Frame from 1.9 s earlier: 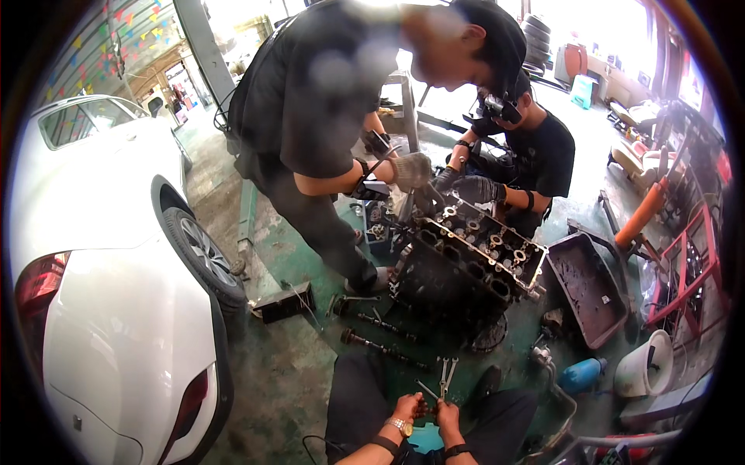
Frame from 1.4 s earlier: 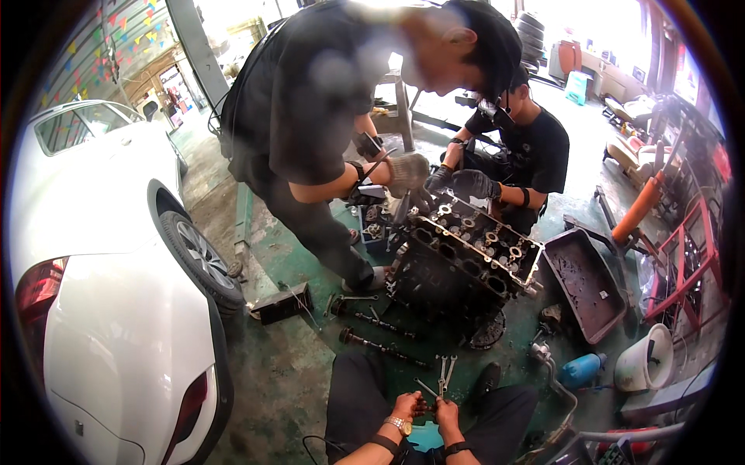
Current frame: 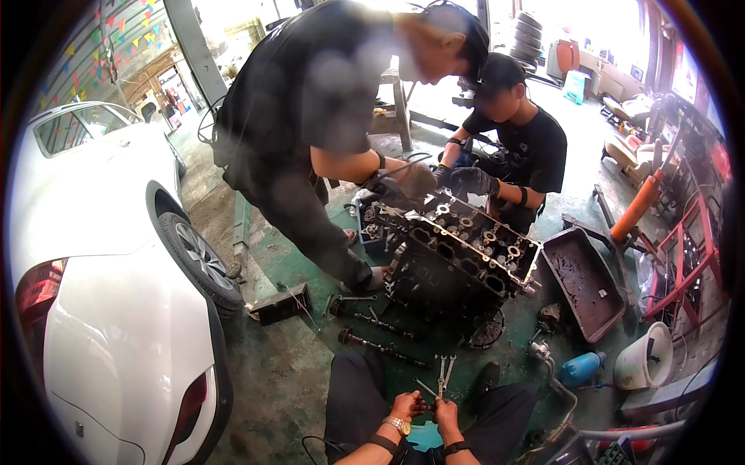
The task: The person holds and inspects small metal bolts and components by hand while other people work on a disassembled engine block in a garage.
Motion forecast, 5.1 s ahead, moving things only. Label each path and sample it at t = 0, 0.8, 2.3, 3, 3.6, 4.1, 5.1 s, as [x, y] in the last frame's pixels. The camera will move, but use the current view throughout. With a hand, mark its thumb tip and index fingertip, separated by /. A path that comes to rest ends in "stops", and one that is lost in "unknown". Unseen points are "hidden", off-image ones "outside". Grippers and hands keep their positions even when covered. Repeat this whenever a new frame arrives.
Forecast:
right hand: [437, 394]/[432, 401] [438, 395]/[433, 400] [435, 392]/[430, 399] [430, 392]/[422, 396] [425, 395]/[420, 398] [422, 392]/[417, 394] [418, 394]/[416, 397]

